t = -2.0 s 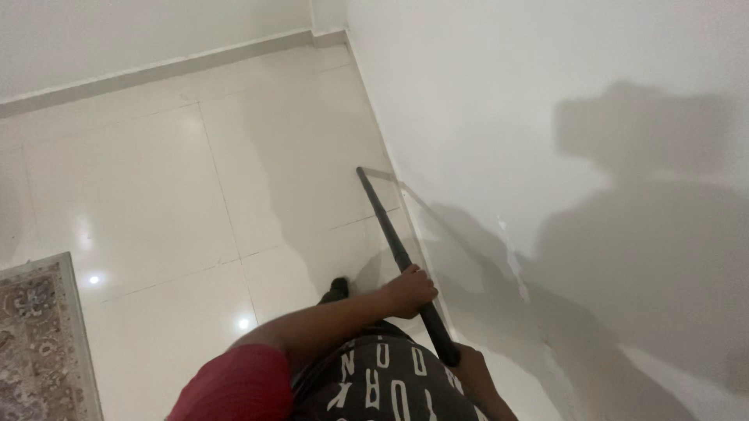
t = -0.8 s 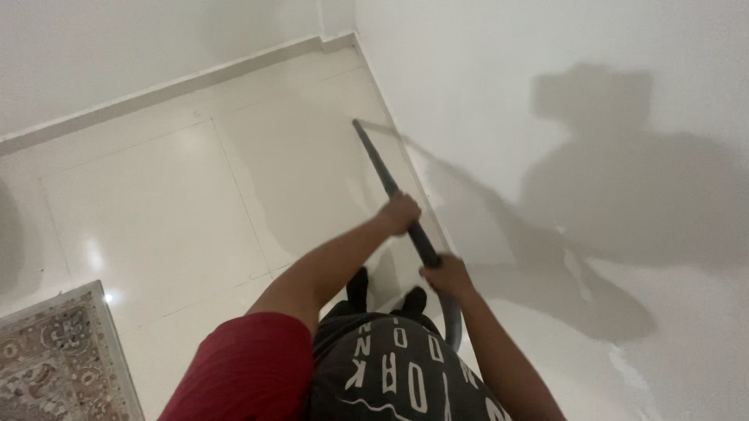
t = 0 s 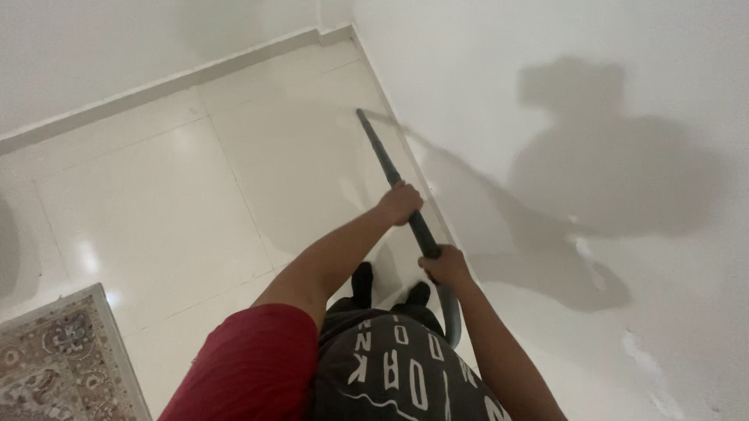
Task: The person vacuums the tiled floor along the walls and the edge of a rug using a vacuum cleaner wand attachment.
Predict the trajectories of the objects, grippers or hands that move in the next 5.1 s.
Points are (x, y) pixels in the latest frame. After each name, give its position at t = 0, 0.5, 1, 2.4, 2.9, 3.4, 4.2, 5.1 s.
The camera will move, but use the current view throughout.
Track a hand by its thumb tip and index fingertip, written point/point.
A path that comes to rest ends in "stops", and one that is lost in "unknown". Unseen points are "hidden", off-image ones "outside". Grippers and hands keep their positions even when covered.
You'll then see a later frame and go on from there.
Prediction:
black vacuum wand with gray hose: (398, 187) (396, 225) (386, 209) (366, 181) (396, 231) (388, 214) (377, 207) (390, 239)
left hand: (406, 216)/(409, 214) (407, 261)/(410, 258) (398, 243)/(400, 241) (373, 205)/(379, 206) (411, 267)/(415, 263) (399, 245)/(401, 244) (389, 237)/(391, 237) (406, 272)/(409, 269)
right hand: (422, 265)/(429, 270) (425, 315)/(435, 315) (418, 294)/(426, 289) (393, 251)/(399, 256) (429, 320)/(438, 322) (419, 297)/(427, 293) (409, 287)/(417, 282) (431, 326)/(441, 323)

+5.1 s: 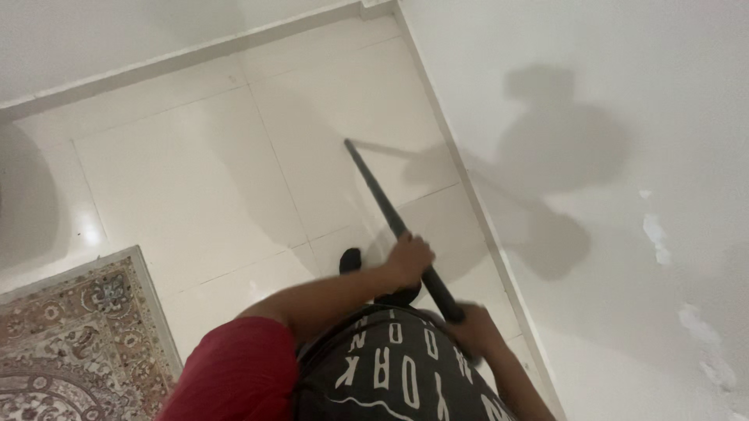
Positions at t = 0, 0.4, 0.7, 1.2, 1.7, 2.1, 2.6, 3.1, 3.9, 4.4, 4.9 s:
black vacuum wand with gray hose: (401, 233) (385, 193) (402, 221) (373, 182) (384, 233) (357, 179) (371, 221) (391, 239) (391, 251) (355, 187) (370, 227)
left hand: (416, 266)/(419, 263) (398, 222)/(400, 223) (417, 259)/(420, 252) (384, 211)/(387, 212) (400, 265)/(403, 262) (372, 210)/(377, 209) (390, 250)/(390, 250) (410, 272)/(411, 269) (412, 284)/(412, 280) (370, 220)/(373, 220) (391, 257)/(393, 257)
right hand: (440, 322)/(450, 319) (420, 272)/(426, 273) (443, 310)/(451, 307) (405, 260)/(414, 262) (422, 318)/(433, 315) (394, 255)/(403, 258) (410, 302)/(418, 301) (434, 324)/(441, 324) (439, 337)/(447, 332) (396, 265)/(405, 265) (419, 311)/(427, 308)

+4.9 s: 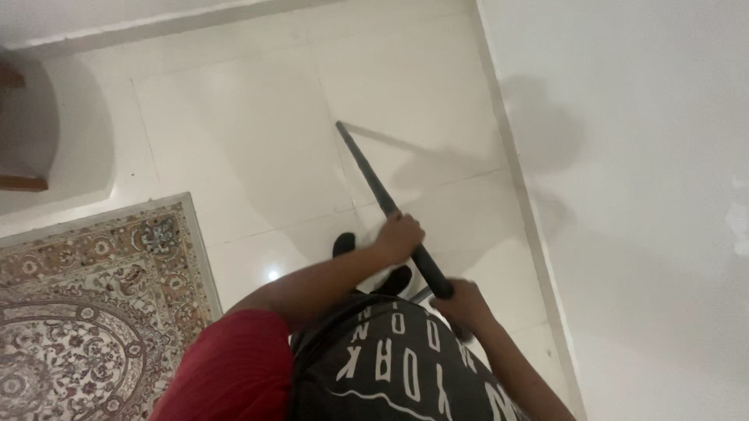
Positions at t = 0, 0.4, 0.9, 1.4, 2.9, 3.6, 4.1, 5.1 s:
black vacuum wand with gray hose: (391, 210) (383, 190) (385, 192) (402, 220) (383, 181) (384, 173) (385, 189) (363, 165)
left hand: (409, 243)/(411, 243) (395, 224)/(399, 224) (399, 223)/(404, 221) (417, 257)/(420, 255) (393, 215)/(396, 216) (392, 200)/(396, 200) (393, 219)/(396, 222) (371, 197)/(375, 199)
right hand: (432, 300)/(440, 298) (421, 277)/(432, 280) (422, 276)/(430, 274) (442, 314)/(450, 306) (416, 269)/(425, 271) (412, 249)/(418, 255) (412, 269)/(417, 273) (391, 243)/(397, 247)

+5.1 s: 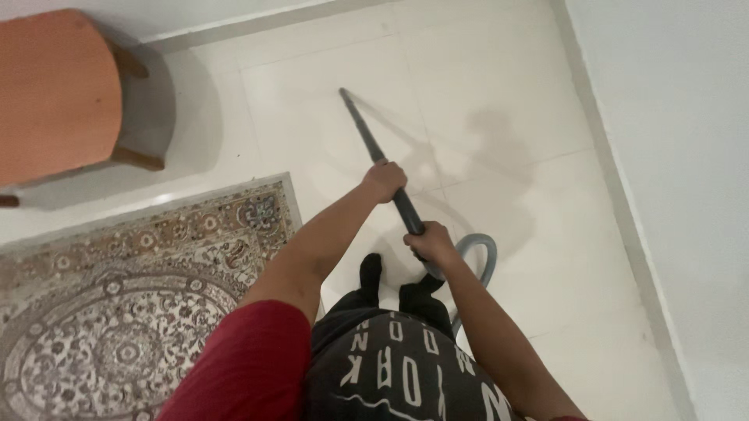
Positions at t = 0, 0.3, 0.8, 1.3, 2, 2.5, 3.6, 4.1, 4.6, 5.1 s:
black vacuum wand with gray hose: (380, 164) (405, 220) (373, 178) (389, 224) (395, 232) (363, 175) (367, 203) (352, 174) (378, 228) (355, 185)
left hand: (391, 196)/(394, 197) (423, 258)/(425, 256) (386, 207)/(390, 208) (402, 259)/(403, 259) (412, 268)/(412, 267) (375, 207)/(378, 207) (387, 235)/(387, 235) (363, 203)/(367, 206) (395, 259)/(400, 261) (371, 216)/(377, 215)
right hand: (408, 243)/(415, 248) (443, 315)/(451, 309) (407, 255)/(415, 259) (428, 313)/(437, 313) (435, 321)/(445, 321) (393, 250)/(401, 256) (409, 289)/(413, 291) (386, 248)/(395, 252) (422, 311)/(432, 308) (398, 258)/(406, 262)

